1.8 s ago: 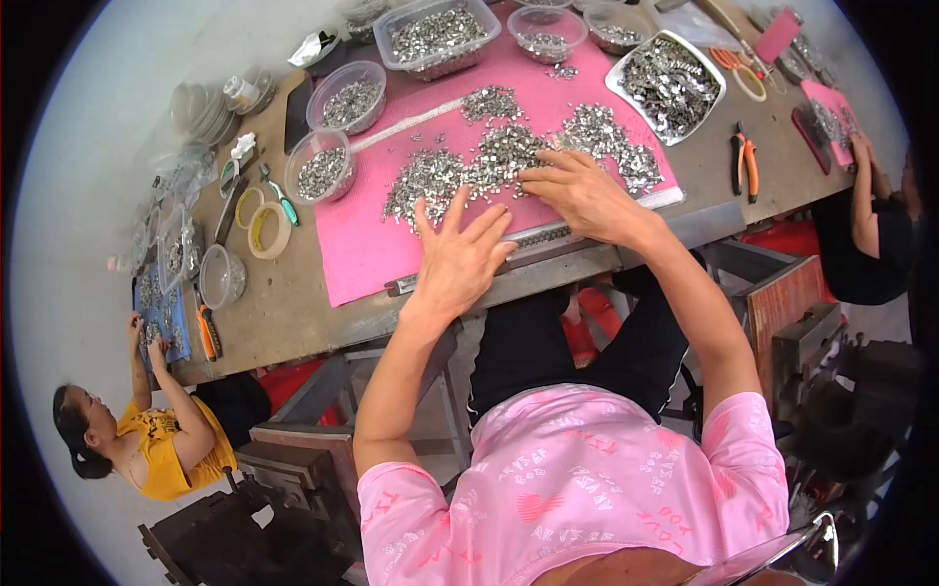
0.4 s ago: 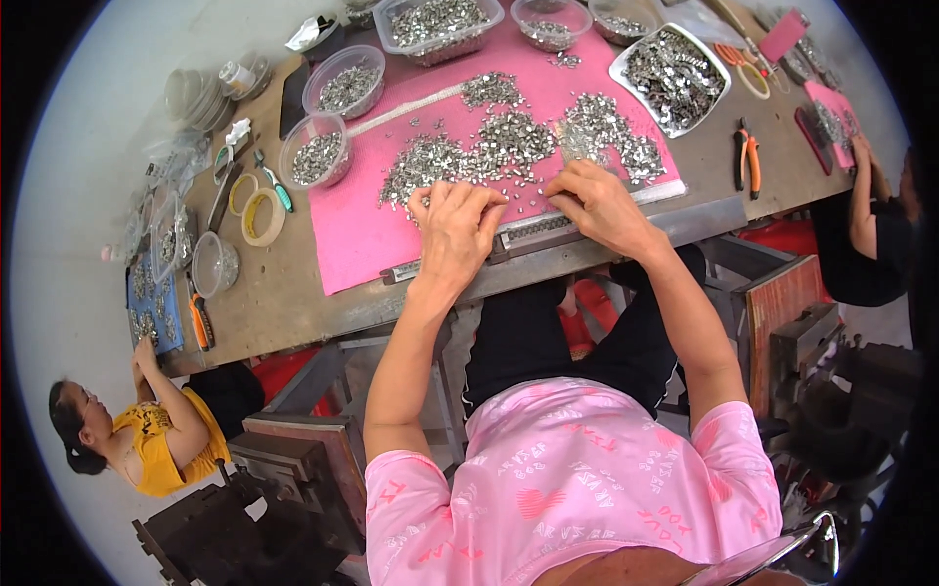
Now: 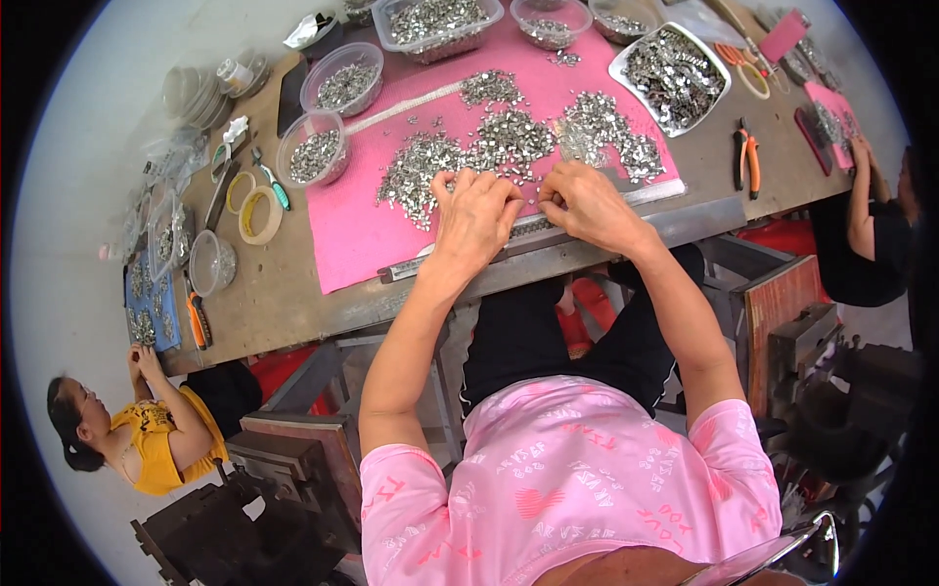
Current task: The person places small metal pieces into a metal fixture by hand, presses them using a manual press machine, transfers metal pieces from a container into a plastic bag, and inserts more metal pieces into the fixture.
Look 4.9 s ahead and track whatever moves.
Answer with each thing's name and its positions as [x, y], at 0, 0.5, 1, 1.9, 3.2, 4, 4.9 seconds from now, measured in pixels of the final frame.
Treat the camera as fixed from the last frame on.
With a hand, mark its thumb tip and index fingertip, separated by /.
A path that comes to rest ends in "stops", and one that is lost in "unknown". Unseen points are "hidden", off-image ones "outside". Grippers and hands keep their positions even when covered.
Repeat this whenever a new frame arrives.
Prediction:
left hand: [520, 205]/[514, 198] [521, 200]/[517, 195] [528, 201]/[526, 193] [501, 236]/[501, 227] [508, 227]/[503, 223] [510, 228]/[505, 225] [499, 193]/[497, 187]
right hand: [547, 203]/[550, 195] [546, 201]/[548, 193] [546, 200]/[548, 193] [528, 204]/[526, 196] [543, 219]/[546, 215] [549, 217]/[553, 212] [553, 222]/[556, 214]

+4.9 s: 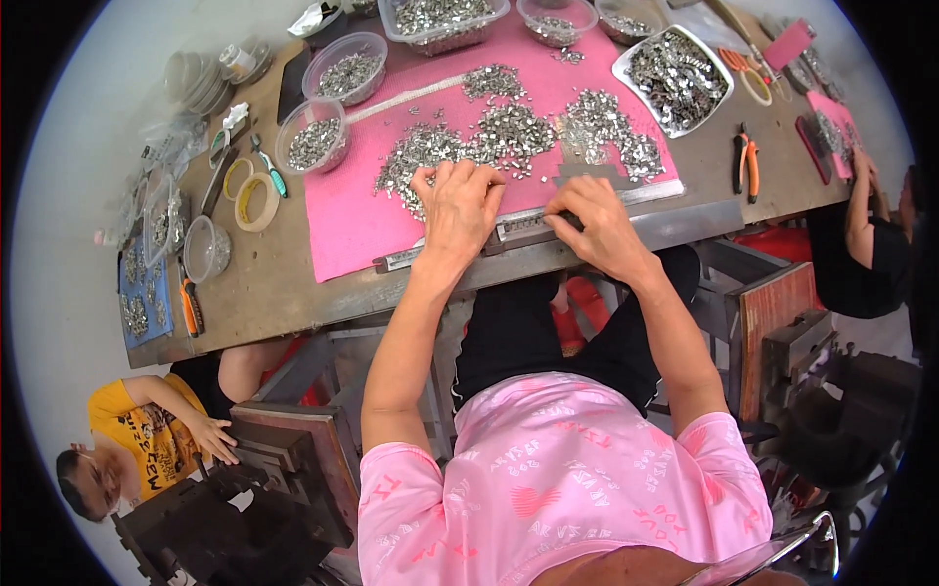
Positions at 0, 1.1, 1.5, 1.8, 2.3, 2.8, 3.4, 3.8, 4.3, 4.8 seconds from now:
left hand: [498, 186]/[497, 180] [539, 222]/[539, 212] [536, 224]/[538, 212] [540, 223]/[539, 211] [537, 221]/[536, 210] [533, 217]/[534, 209] [514, 173]/[512, 166] [512, 171]/[510, 165] [512, 172]/[510, 166] [531, 195]/[529, 190]
right hand: [552, 217]/[554, 209] [563, 217]/[563, 211] [565, 196]/[559, 186] [550, 188]/[534, 174] [549, 178]/[549, 169] [542, 177]/[547, 170] [549, 177]/[553, 172] [574, 215]/[575, 206] [555, 183]/[556, 176] [531, 172]/[534, 167]

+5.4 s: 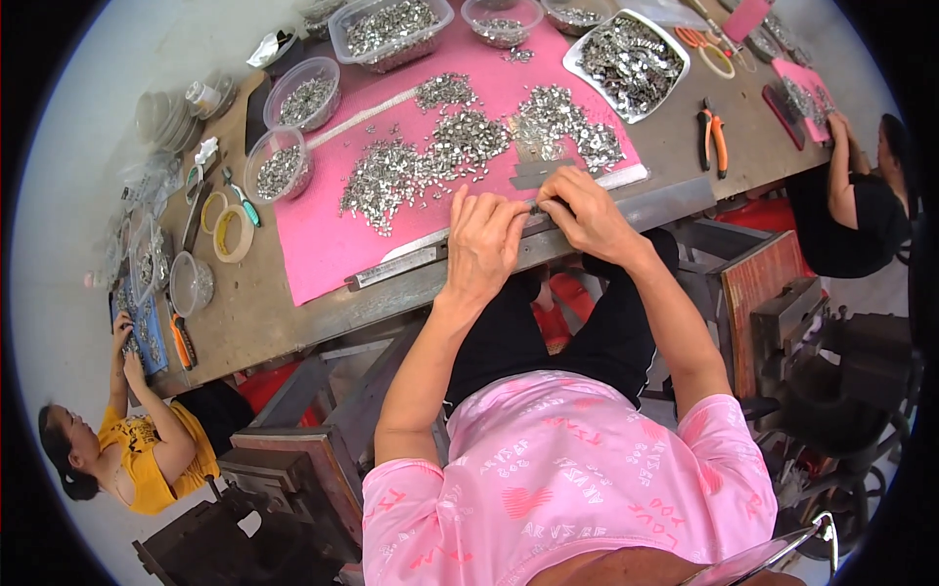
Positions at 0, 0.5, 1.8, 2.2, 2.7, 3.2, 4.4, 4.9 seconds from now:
long metal slide bar: [399, 264] [399, 264] [395, 276] [505, 221] [500, 240] [498, 234] stops
left hand: [520, 215]/[520, 205] [497, 209]/[497, 200] [381, 294]/[367, 274] [524, 250]/[524, 219] [514, 246]/[518, 223] [516, 244]/[513, 209] [496, 195]/[492, 190] [498, 196]/[495, 194]
right hand: [545, 202]/[547, 198] [539, 204]/[541, 200] [513, 219]/[526, 199] [573, 197]/[580, 177] [563, 251]/[560, 241] [524, 65]/[528, 61] [535, 182]/[547, 179] [540, 190]/[545, 185]

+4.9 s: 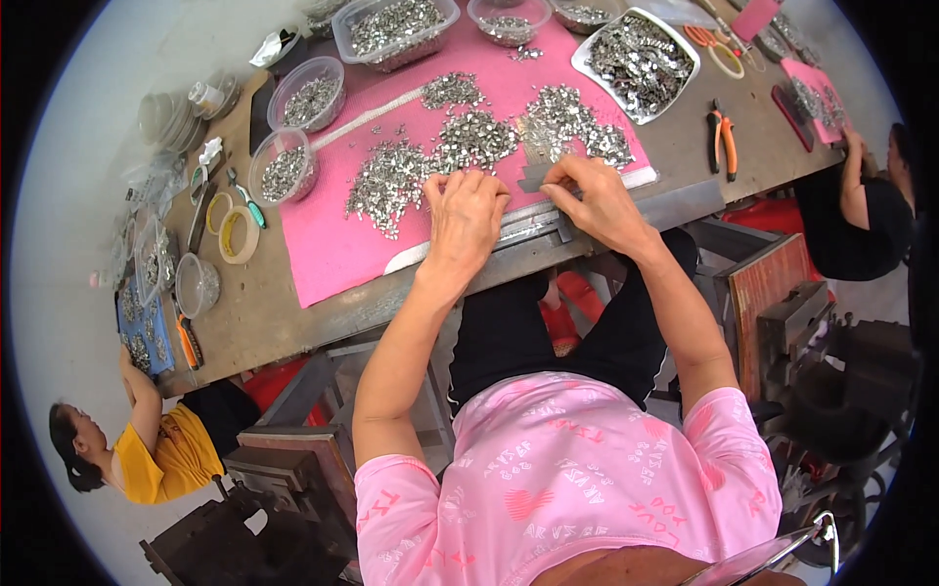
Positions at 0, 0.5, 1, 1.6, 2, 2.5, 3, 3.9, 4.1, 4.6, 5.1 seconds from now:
left hand: [506, 197]/[503, 195] [502, 200]/[499, 195] [525, 221]/[524, 216] [537, 240]/[535, 227] [464, 146]/[463, 126] [435, 96]/[431, 91] [493, 186]/[491, 181] [493, 195]/[490, 191] [490, 195]/[489, 192] [518, 222]/[516, 219] [524, 224]/[523, 218]
right hand: [548, 191]/[554, 186] [547, 221]/[551, 216] [566, 221]/[560, 213] [573, 212]/[568, 208] [510, 104]/[508, 96] [470, 88]/[474, 86] [524, 178]/[526, 172] [543, 188]/[552, 183] [546, 186]/[551, 184] [550, 185]/[554, 181] [554, 183]/[556, 179]

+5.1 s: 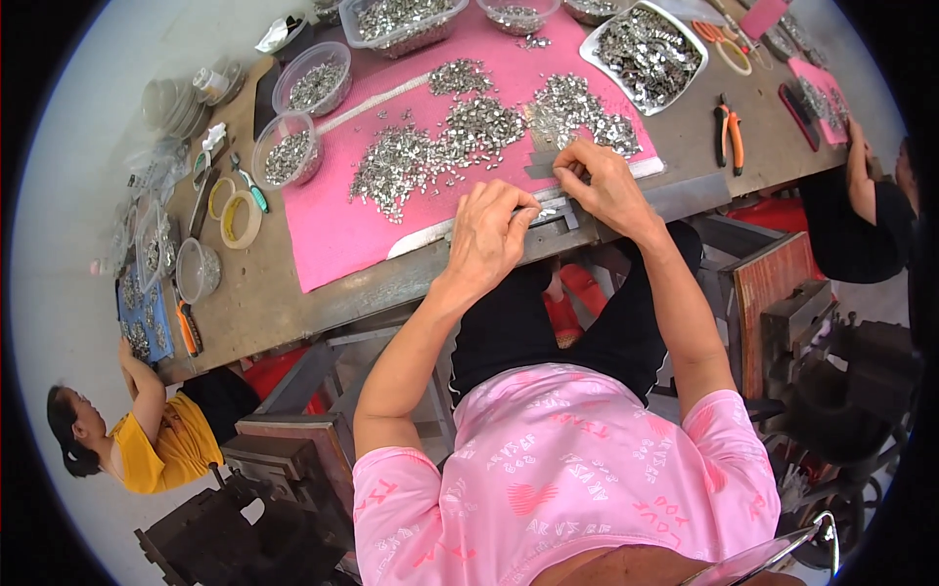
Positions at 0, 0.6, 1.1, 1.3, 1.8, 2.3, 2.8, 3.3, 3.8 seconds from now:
left hand: [529, 212]/[528, 206] [521, 213]/[520, 207] [527, 218]/[527, 207] [519, 224]/[515, 197] [517, 227]/[510, 187] [518, 229]/[509, 181] [525, 176]/[553, 127] [528, 168]/[531, 156] [539, 171]/[539, 163]
right hand: [560, 171]/[561, 167] [574, 174]/[575, 172] [567, 183]/[570, 180] [555, 200]/[558, 193] [536, 215]/[539, 206] [562, 208]/[551, 178] [584, 187]/[575, 141] [592, 182]/[584, 165] [567, 175]/[567, 167]

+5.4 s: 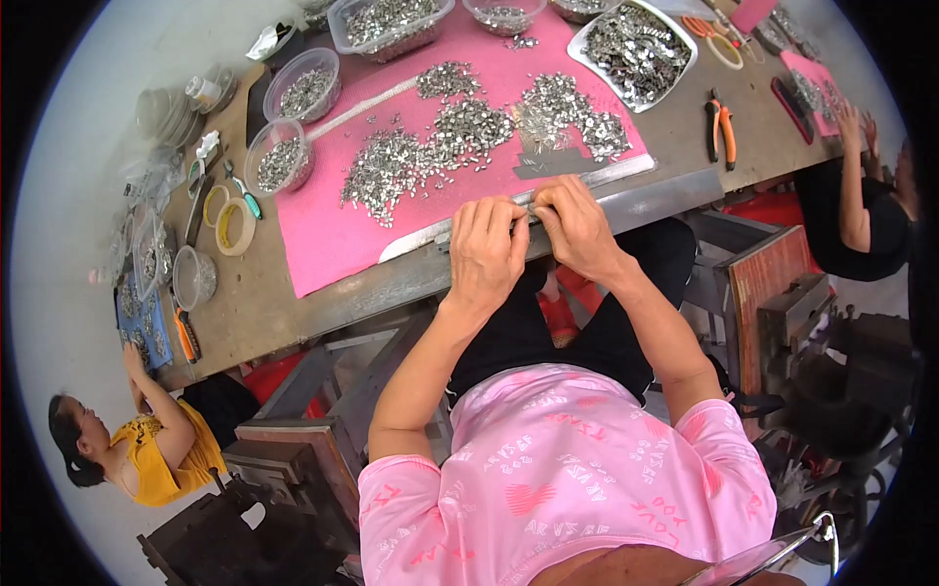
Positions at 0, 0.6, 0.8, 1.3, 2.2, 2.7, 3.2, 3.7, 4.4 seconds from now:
left hand: [520, 220]/[516, 211] [516, 230]/[511, 202] [516, 230]/[512, 201] [516, 227]/[511, 202] [519, 229]/[514, 196] [520, 227]/[514, 195] [522, 229]/[513, 195] [374, 153]/[385, 126] [372, 149]/[374, 142]
right hand: [537, 208]/[543, 204] [555, 174]/[553, 165] [551, 168]/[549, 162] [550, 170]/[555, 163] [537, 208]/[544, 200] [539, 213]/[540, 207] [552, 203]/[551, 193] [564, 187]/[561, 188] [567, 183]/[563, 184]

